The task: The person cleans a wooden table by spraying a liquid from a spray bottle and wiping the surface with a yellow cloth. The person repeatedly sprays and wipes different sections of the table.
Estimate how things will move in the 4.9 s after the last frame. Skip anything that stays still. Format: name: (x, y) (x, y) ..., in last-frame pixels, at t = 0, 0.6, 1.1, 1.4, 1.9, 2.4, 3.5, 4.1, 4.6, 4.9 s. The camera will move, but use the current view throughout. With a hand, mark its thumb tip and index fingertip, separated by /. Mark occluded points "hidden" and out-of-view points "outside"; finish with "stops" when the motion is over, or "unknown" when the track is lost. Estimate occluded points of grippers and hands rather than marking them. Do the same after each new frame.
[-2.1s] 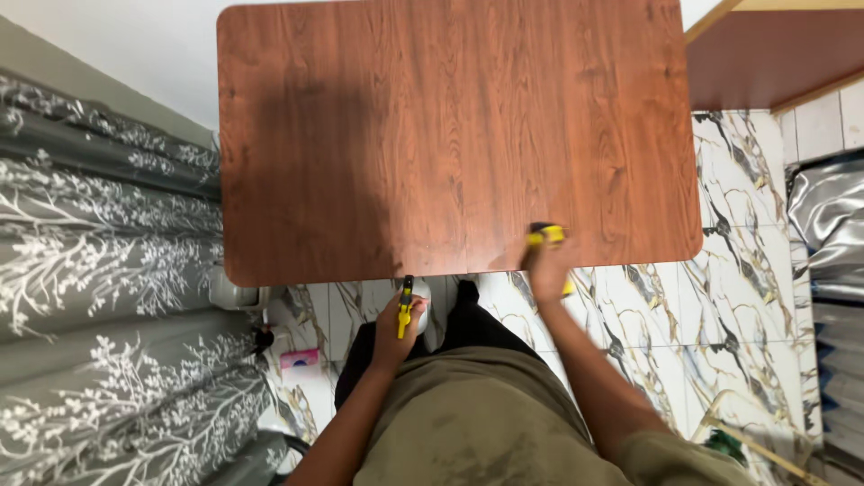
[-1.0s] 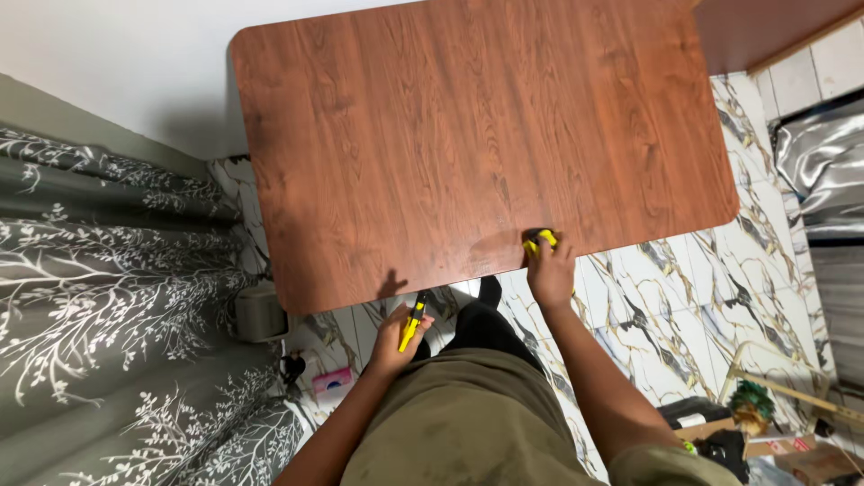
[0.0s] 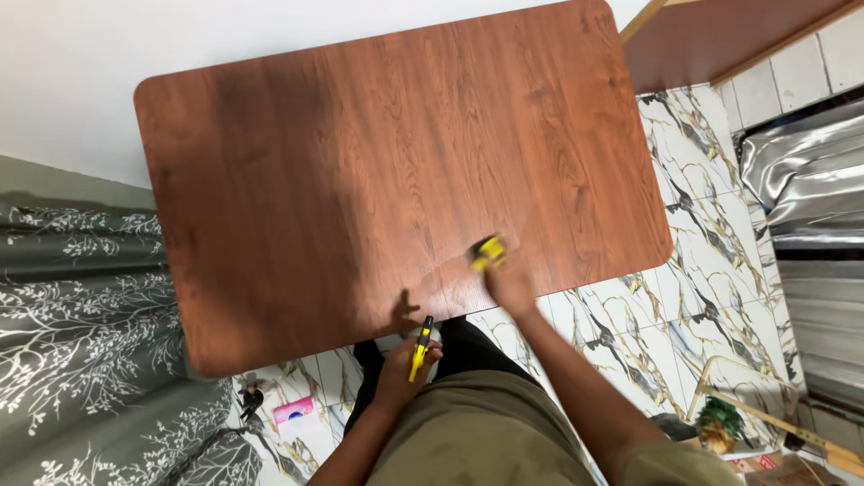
white spray bottle with yellow trigger: (423, 352) (375, 365) (303, 392) (279, 390) (223, 404) (165, 398) (153, 387) (145, 393) (140, 392) (145, 388)
yellow cloth with black trim: (489, 254) (419, 297) (389, 292) (366, 316) (360, 289) (383, 288) (305, 341) (247, 353) (242, 339) (261, 351)
left hand: (437, 352)/(434, 347) (382, 366)/(381, 362) (314, 390)/(314, 386) (292, 388)/(290, 387) (231, 391)/(229, 391) (179, 392)/(179, 389) (165, 378)/(166, 372) (155, 387)/(157, 380) (151, 390)/(157, 383) (154, 385)/(160, 377)
right hand: (491, 271)/(492, 255) (425, 302)/(421, 286) (399, 303)/(397, 290) (374, 321)/(376, 299) (362, 303)/(359, 281) (365, 309)/(368, 293) (312, 351)/(317, 332) (240, 364)/(232, 343) (255, 354)/(248, 334) (266, 366)/(253, 352)

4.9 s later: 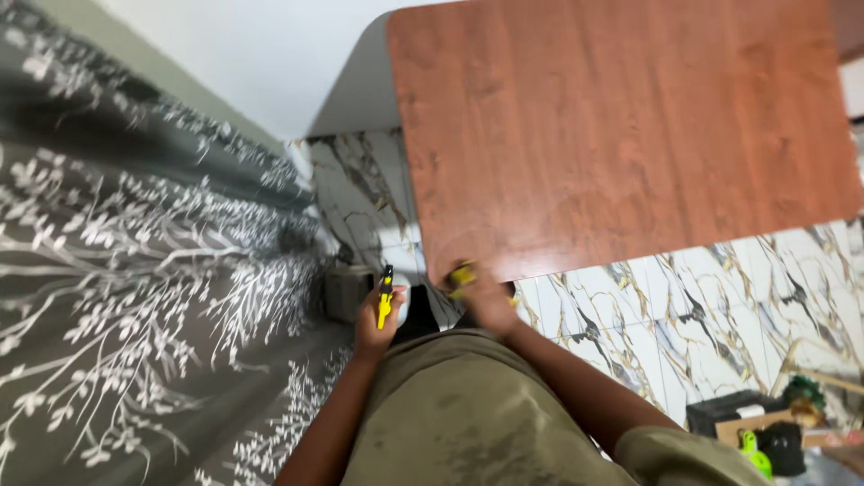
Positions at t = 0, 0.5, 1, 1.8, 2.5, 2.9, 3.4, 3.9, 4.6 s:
white spray bottle with yellow trigger: (390, 297) (403, 323) (533, 337) (807, 321) outside outside outside outside outside
yellow cloth with black trim: (466, 279) (621, 296) (647, 441) (758, 435) outside outside outside (786, 22) (754, 119)
left hand: (400, 295)/(401, 289) (418, 316)/(417, 315) (549, 339)/(543, 336) (826, 331)/(814, 326) outside outside outside outside outside
right hand: (469, 294)/(459, 280) (636, 282)/(647, 272) (661, 424)/(648, 417) (785, 422)/(772, 410) outside outside outside outside (755, 81)/(741, 74)

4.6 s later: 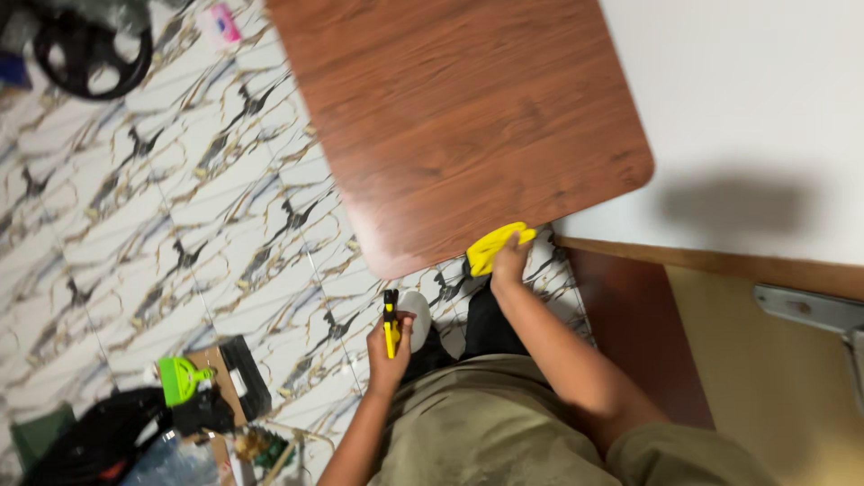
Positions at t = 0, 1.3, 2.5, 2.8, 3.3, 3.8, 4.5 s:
white spray bottle with yellow trigger: (404, 321) (309, 386) (284, 366) (227, 343) (175, 271) (142, 102) outside
yellow cloth with black trim: (497, 247) (404, 248) (386, 204) (372, 178) (354, 138) (325, 66) outside
left hand: (408, 318)/(408, 317) (311, 373)/(315, 372) (277, 361)/(287, 359) (224, 332)/(233, 334) (173, 256)/(183, 259) (151, 88)/(155, 93) outside
right hand: (532, 223)/(544, 222) (401, 288)/(395, 280) (371, 230)/(354, 206) (356, 196)/(339, 161) (337, 152)/(328, 112) (306, 85)/(297, 40) outside

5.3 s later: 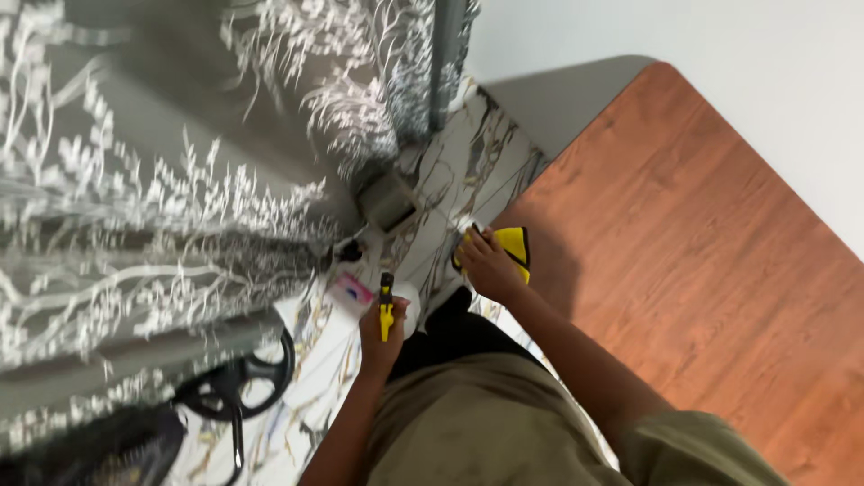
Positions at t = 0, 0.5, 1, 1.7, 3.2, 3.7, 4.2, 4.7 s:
white spray bottle with yellow trigger: (396, 308) (398, 240) (426, 169) (474, 145) (470, 142) (467, 144) (441, 148) (465, 194)
yellow cloth with black trim: (497, 252) (528, 221) (506, 240) (564, 176) (487, 265) (556, 333) (562, 322) (516, 296)
left hand: (403, 304)/(403, 302) (413, 237)/(411, 237) (438, 172)/(437, 172) (485, 145)/(482, 152) (476, 137)/(477, 141) (475, 136)/(472, 142) (451, 143)/(450, 150) (479, 201)/(475, 207)
right hand: (469, 265)/(461, 246) (489, 230)/(493, 220) (481, 232)/(491, 205) (541, 165)/(557, 144) (444, 265)/(450, 251) (538, 328)/(577, 323) (534, 303)/(569, 294) (515, 305)/(542, 287)

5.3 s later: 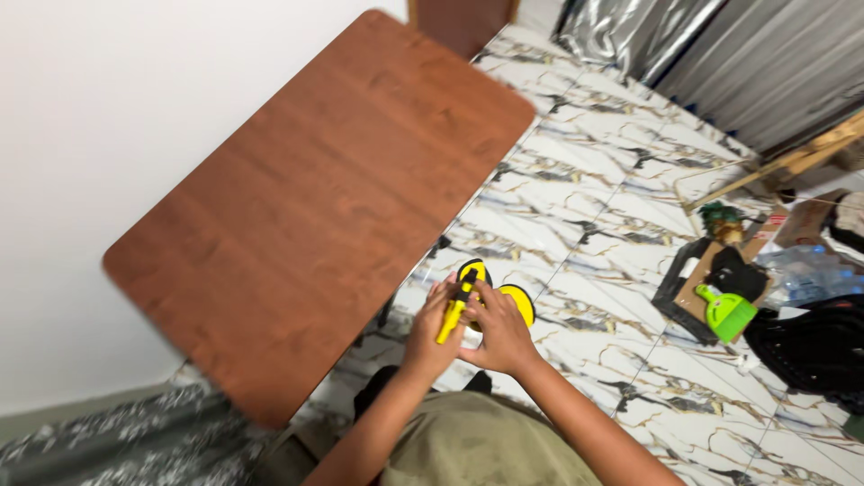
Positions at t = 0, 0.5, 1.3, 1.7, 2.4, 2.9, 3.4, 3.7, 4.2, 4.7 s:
white spray bottle with yellow trigger: (455, 311) (579, 248) (600, 117) (558, 89) (498, 84) (517, 78) (545, 69) (584, 100) (606, 197) (526, 257)
yellow cloth with black trim: (497, 294) (596, 232) (602, 76) (551, 55) (487, 54) (503, 52) (526, 51) (567, 86) (598, 181) (513, 239)
wooden table: (324, 209) (324, 209) (324, 209) (351, 186) (370, 161) (384, 156) stops
left hand: (467, 312)/(466, 286) (584, 263)/(580, 222) (514, 167)/(505, 169) (485, 160)/(481, 164) (496, 150)/(487, 166) (513, 159)/(509, 179) (537, 180)/(526, 187) (623, 219)/(601, 217) (695, 303)/(679, 295) (584, 348)/(572, 343)
right hand: (455, 347)/(466, 299) (558, 255)/(562, 239) (598, 109)/(585, 91) (561, 84)/(540, 73) (504, 84)/(486, 85) (529, 74)/(509, 82) (558, 65)/(546, 74) (602, 97)/(590, 102) (630, 196)/(611, 202) (539, 266)/(528, 262)

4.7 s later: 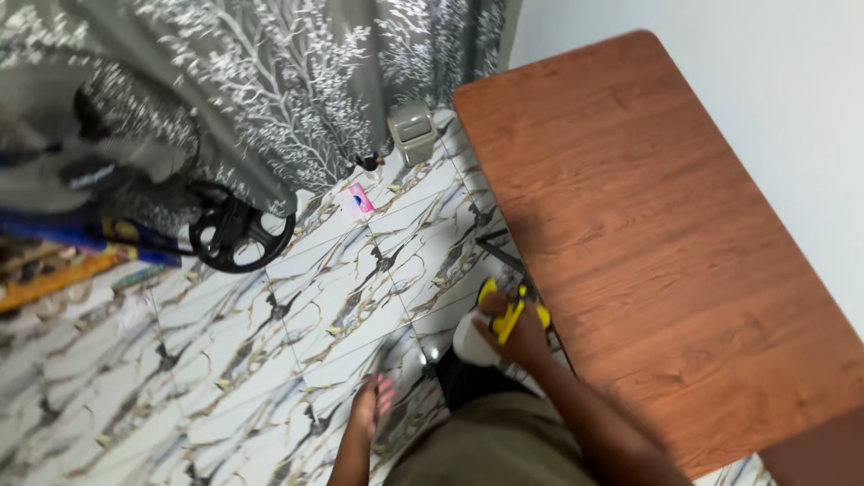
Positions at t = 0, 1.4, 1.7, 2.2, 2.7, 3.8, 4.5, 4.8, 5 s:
white spray bottle with yellow trigger: (489, 331) (537, 67) (488, 128) stops
yellow cloth with black trim: (514, 308) (574, 76) (515, 190) (468, 255) (451, 270) (547, 398) (541, 417) (536, 422) (530, 429)
wooden table: (655, 257) (630, 239) (628, 235) (615, 244) (607, 238) (586, 244) (594, 254) (588, 256) (582, 261)
left hand: (374, 372)/(383, 370) (458, 107)/(473, 131) (454, 116)/(466, 136) (440, 128)/(452, 139) (417, 127)/(435, 140) (497, 257)/(498, 263) (501, 272)/(498, 274) (495, 278)/(493, 280) (488, 284)/(486, 286)
right hand: (476, 323)/(484, 311) (516, 67)/(551, 58) (530, 174)/(527, 187) (503, 244)/(487, 243) (484, 261)/(464, 254) (586, 404)/(572, 386) (584, 418)/(568, 400) (579, 423)/(563, 406) (572, 431)/(558, 415)

